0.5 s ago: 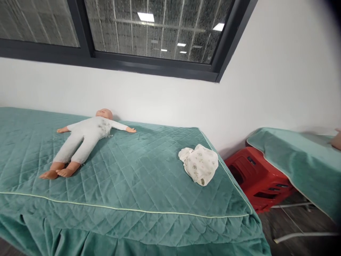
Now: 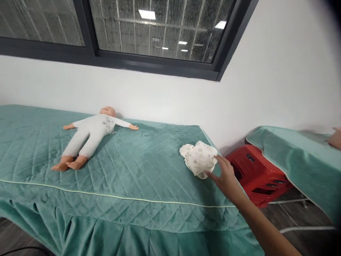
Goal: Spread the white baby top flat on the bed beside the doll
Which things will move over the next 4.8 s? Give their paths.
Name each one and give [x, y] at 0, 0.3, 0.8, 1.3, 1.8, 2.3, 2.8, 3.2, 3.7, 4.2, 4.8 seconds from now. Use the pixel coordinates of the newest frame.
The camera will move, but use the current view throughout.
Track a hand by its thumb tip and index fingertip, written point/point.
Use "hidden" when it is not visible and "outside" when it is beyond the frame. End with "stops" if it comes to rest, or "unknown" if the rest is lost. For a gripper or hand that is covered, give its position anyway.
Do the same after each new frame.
white baby top: [195, 159] [185, 160] [167, 161] [165, 167] [156, 164] stops
patterned white baby pants: [204, 158] [187, 159] [155, 161] [161, 159] [187, 179] [236, 163] [215, 167] [215, 166] [208, 156] [213, 161] [211, 161]

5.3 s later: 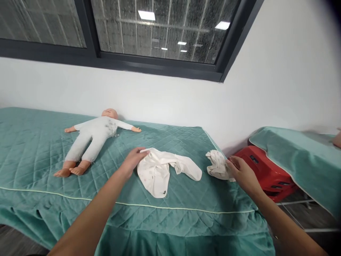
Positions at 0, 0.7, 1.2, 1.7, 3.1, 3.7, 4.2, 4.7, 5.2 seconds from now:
white baby top: [160, 169] [165, 158] [169, 146] [161, 155] [164, 174] [161, 153] [170, 154] [164, 171] [161, 168]
left hand: [148, 151]/[147, 149] [152, 138]/[154, 133] [133, 131]/[135, 127] unknown
right hand: [224, 160]/[225, 157] [172, 132]/[166, 133] [205, 126]/[196, 127] [204, 133]/[199, 135] [173, 163]/[171, 157] [187, 130]/[182, 130] [217, 145]/[208, 138] [183, 156]/[180, 148] [169, 155]/[175, 147]

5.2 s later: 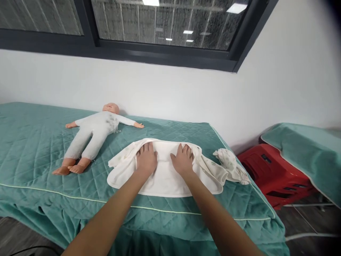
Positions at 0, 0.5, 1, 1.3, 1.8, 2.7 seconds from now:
white baby top: [165, 167] [165, 156] stops
left hand: [155, 151]/[151, 142] [155, 142]/[151, 134] [157, 140]/[152, 135] [157, 139]/[152, 135] [157, 142]/[156, 136] [123, 147]/[119, 141]
right hand: [174, 154]/[181, 145] [175, 143]/[181, 136] [173, 143]/[179, 137] [172, 143]/[178, 138] [172, 142]/[178, 136] [168, 166]/[170, 155]

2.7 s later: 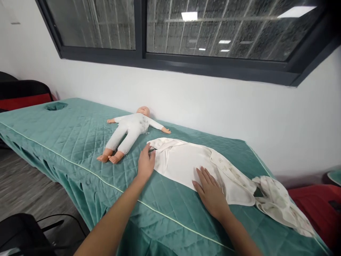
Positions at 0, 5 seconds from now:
right hand: [195, 181]/[197, 169] [192, 174]/[190, 165]

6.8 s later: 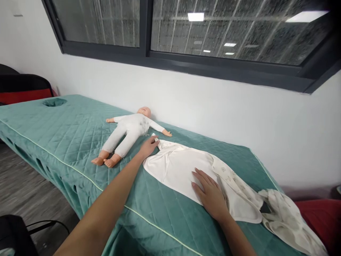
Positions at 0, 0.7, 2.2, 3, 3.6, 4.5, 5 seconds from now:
white baby top: [193, 171] [192, 170] [191, 176] [190, 177] [190, 175] [200, 176] [202, 178]
left hand: [159, 141]/[158, 137] [149, 139]/[150, 133] [156, 145]/[158, 144] [154, 144]/[154, 142] [161, 152]/[159, 149] [181, 184]/[185, 178] [180, 181]/[177, 176]
right hand: [194, 183]/[192, 173] [194, 183]/[192, 173] [236, 176]/[238, 171] [251, 176]/[254, 176] [183, 157]/[186, 151] [174, 150]/[177, 143] [186, 155]/[183, 147]

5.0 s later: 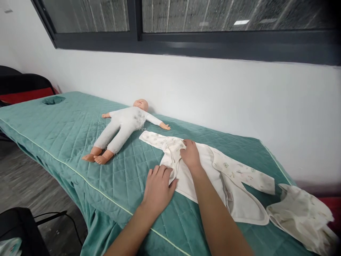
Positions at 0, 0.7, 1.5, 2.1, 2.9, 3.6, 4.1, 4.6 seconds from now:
left hand: [175, 177]/[173, 172] [183, 185]/[178, 172] [178, 175]/[178, 181] [171, 178]/[178, 171] [199, 194]/[201, 190] [247, 228]/[251, 227] [243, 219]/[251, 218] [195, 160]/[193, 152]
right hand: [184, 149]/[182, 141] [191, 148]/[190, 141] [186, 145]/[189, 141] [180, 149]/[178, 147] [219, 178]/[222, 163] [242, 161]/[237, 161] [230, 165]/[225, 160] [197, 164]/[198, 155]

